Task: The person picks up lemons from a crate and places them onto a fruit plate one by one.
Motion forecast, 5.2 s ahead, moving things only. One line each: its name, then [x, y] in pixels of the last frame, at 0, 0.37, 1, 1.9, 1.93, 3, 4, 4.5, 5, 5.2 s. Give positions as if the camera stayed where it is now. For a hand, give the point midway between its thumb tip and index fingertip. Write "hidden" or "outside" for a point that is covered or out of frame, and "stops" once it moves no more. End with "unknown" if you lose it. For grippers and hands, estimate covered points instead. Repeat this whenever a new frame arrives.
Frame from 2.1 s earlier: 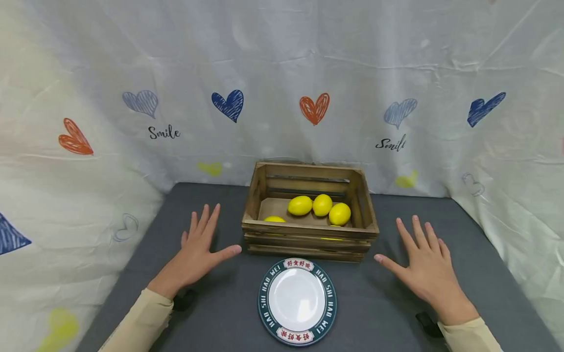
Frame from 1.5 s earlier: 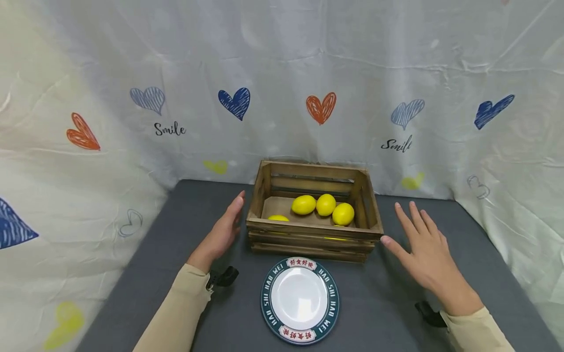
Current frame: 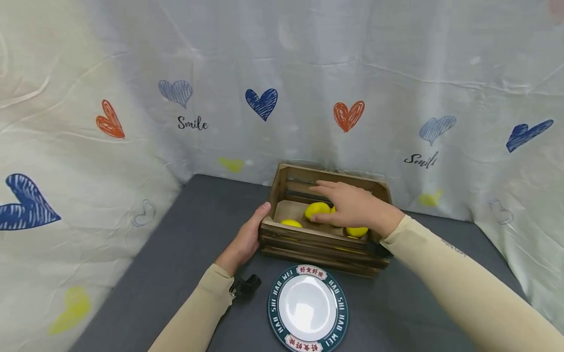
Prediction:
yellow lemon: [292, 225] [292, 225] [292, 225] [289, 223] [289, 223] [299, 218] [352, 229] [349, 270] [338, 292] [334, 295]
right hand: [309, 203] [297, 200] [286, 217] [277, 230] [278, 230] [292, 221] [340, 233] [336, 276] [327, 294] [324, 300]

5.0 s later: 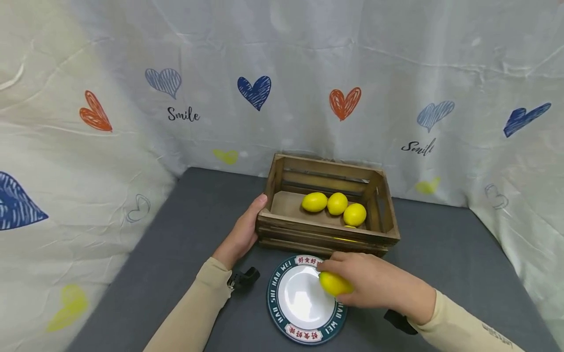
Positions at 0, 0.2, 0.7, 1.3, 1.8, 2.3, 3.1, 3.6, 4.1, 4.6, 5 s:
yellow lemon: [336, 283] [331, 286] [328, 288] stops
right hand: [325, 286] [322, 291] [319, 295] [320, 291] [321, 253] [318, 196] [303, 199] [304, 203] [305, 210] [304, 205] [304, 204]

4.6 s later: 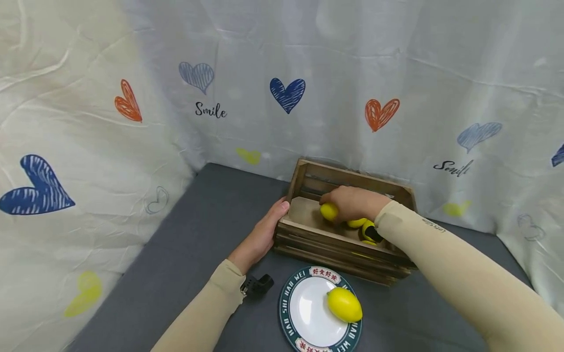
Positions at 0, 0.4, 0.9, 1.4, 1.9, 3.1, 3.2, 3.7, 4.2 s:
yellow lemon: [330, 211] [334, 208] [354, 209] [340, 238] [314, 281] [308, 291] [309, 291] [310, 283] [310, 283]
right hand: [325, 214] [326, 213] [341, 216] [331, 244] [309, 286] [303, 293] [304, 293] [311, 275] [332, 224]

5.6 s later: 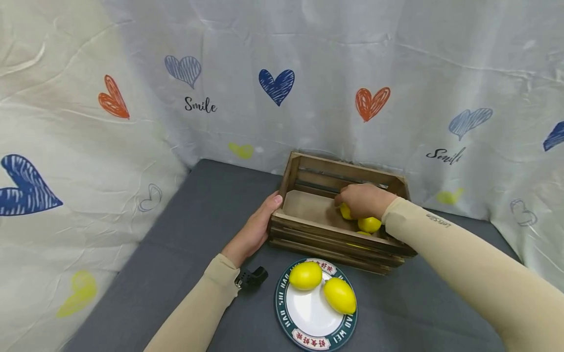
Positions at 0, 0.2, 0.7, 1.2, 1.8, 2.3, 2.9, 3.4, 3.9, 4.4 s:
yellow lemon: [347, 211] [346, 211] [344, 213] [343, 213] [345, 201] [354, 202] [349, 211] [337, 244] [313, 302] [306, 327]
right hand: [342, 210] [340, 212] [340, 214] [339, 214] [340, 205] [347, 207] [340, 218] [328, 249] [307, 305] [301, 331]

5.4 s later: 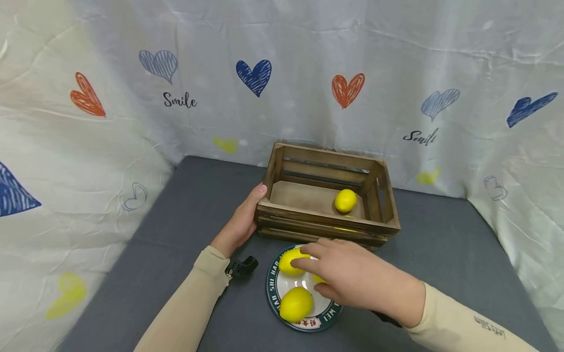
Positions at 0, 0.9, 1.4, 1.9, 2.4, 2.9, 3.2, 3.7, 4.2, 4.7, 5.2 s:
yellow lemon: [345, 200] [345, 200] [342, 199] [341, 200] [336, 200] [336, 199] [336, 190] [343, 197] [344, 206] [312, 238] [288, 281]
right hand: [303, 277] [328, 194] [333, 199] [333, 202] [336, 208] [336, 205] [332, 196] [336, 203] [334, 214] [307, 247] [284, 287]

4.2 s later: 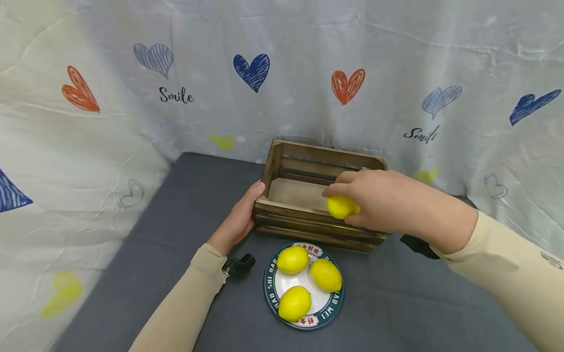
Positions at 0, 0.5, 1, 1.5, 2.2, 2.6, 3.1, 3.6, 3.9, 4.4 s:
yellow lemon: [343, 205] [311, 238] [286, 280] [281, 279] [276, 276] [282, 277] stops
right hand: [333, 212] [305, 247] [282, 286] [275, 284] [276, 278] [283, 268] [306, 209] [325, 198] [328, 213] [330, 219]

